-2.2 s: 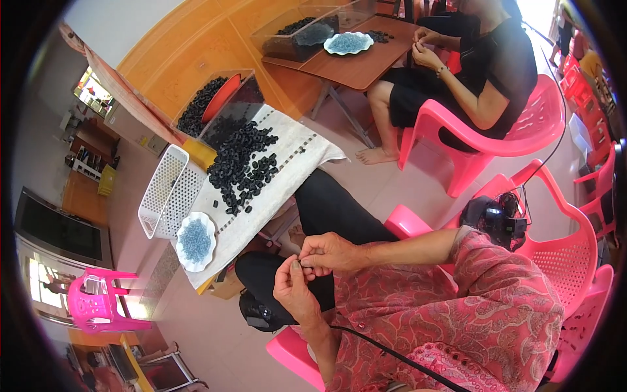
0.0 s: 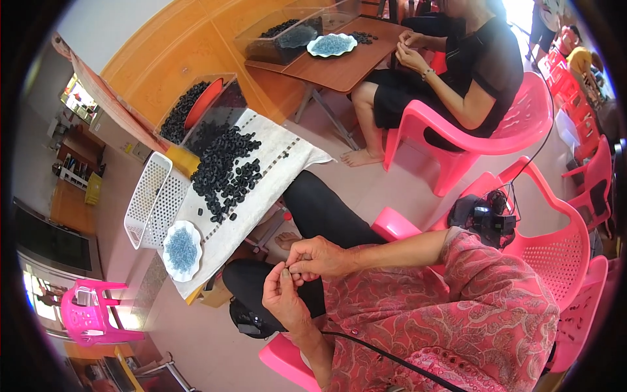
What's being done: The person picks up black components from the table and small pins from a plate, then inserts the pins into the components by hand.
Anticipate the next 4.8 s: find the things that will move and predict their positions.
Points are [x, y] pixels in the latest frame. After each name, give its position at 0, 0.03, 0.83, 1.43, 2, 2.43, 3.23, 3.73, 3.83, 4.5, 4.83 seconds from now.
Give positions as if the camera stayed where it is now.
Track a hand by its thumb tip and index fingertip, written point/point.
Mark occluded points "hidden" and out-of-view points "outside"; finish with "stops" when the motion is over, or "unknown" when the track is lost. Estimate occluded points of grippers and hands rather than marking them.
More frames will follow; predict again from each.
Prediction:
right hand: [293, 268]/[294, 268] [293, 269]/[294, 268] [297, 260]/[292, 257] [297, 259]/[292, 256] [296, 259]/[292, 258] [296, 262]/[292, 260] [300, 266]/[298, 260] [303, 263]/[300, 262] [301, 266]/[299, 260] [304, 264]/[303, 258] [304, 266]/[304, 259]

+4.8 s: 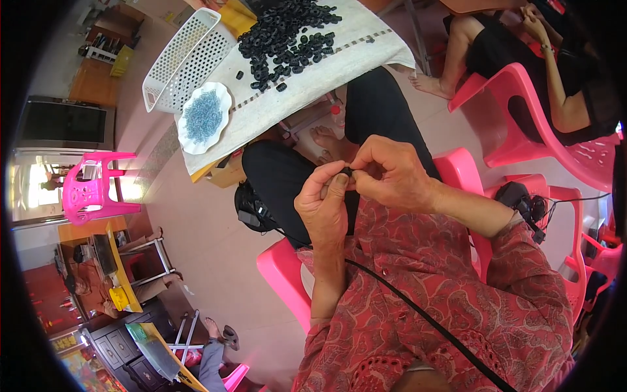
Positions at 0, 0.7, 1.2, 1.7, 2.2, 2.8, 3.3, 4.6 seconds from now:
left hand: [343, 179]/[338, 163] [336, 178]/[333, 162] [343, 177]/[339, 165] [342, 177]/[340, 166] [342, 180]/[338, 165] [340, 180]/[337, 166] [345, 182]/[342, 169] [225, 82]/[224, 77]
right hand: [359, 174]/[364, 166] [358, 175]/[355, 168] [358, 175]/[361, 167] [358, 171]/[357, 166] [363, 176]/[356, 171] [359, 173]/[353, 172] [356, 176]/[359, 172] [357, 154]/[359, 156]

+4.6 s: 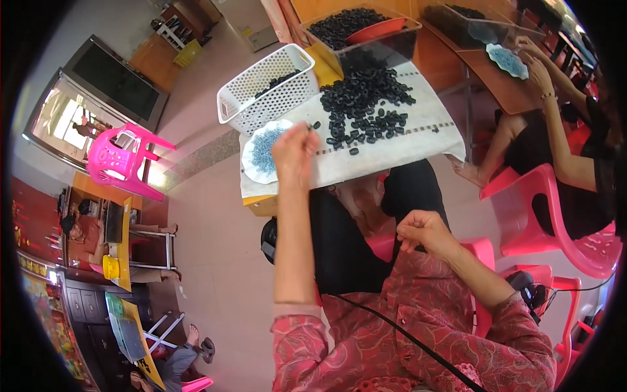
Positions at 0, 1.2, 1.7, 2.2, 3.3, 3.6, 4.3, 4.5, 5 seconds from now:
small black oval component: hidden hidden [333, 178] [340, 186] [318, 202] [317, 202] [315, 202] [311, 202] [321, 201]
left hand: [303, 129]/[302, 124] [341, 157]/[338, 153] [329, 181]/[329, 168] [339, 192]/[336, 175] [314, 206]/[313, 197] unknown
right hand: [401, 228]/[401, 230] [379, 165]/[381, 168] [354, 141]/[355, 136] [364, 153]/[361, 151] [306, 159]/[295, 156] [309, 153]/[302, 149] [307, 155]/[304, 151] [308, 155]/[307, 150] [336, 194]/[330, 192]

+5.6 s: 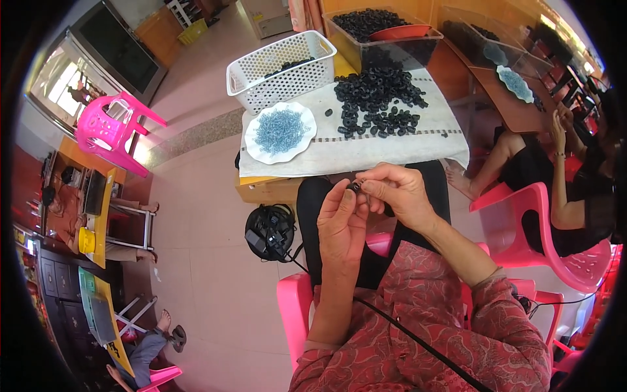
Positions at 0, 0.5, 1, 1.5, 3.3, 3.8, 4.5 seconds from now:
small black oval component: [354, 187] [359, 189] [358, 189] [359, 189] [364, 197] [370, 200] [373, 203]
tiny translucent blue pin: [358, 184] [362, 186] [360, 187] [361, 189] [365, 197] [371, 200] hidden
left hand: [346, 195]/[344, 182] [354, 196]/[350, 182] [349, 196]/[349, 182] [352, 193]/[353, 179] [354, 200]/[361, 186] [358, 204]/[363, 192] [362, 207]/[365, 194]
right hand: [368, 185]/[359, 178] [373, 190]/[366, 183] [376, 188]/[367, 176] [382, 190]/[373, 182] [388, 201]/[382, 192] [387, 204]/[381, 195] [385, 208]/[380, 201]

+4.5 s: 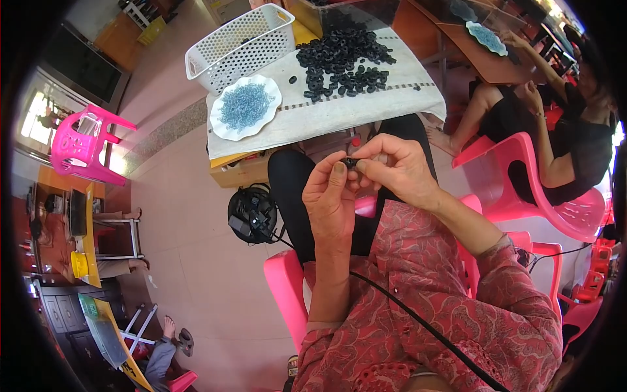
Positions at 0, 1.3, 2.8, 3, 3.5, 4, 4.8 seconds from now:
small black oval component: [349, 162] [357, 171] [350, 172] [346, 174] [349, 175] stops
left hand: [338, 167]/[339, 154] [349, 174]/[349, 166] [342, 175]/[340, 167] [337, 177]/[336, 165] [335, 177]/[340, 165] [337, 178]/[342, 166] [348, 176]/[349, 171]
right hand: [362, 164]/[356, 158] [364, 169]/[363, 165] [360, 174]/[359, 169] [361, 178]/[355, 176] [364, 177]/[357, 173] [365, 177]/[361, 174] [365, 177]/[364, 171]

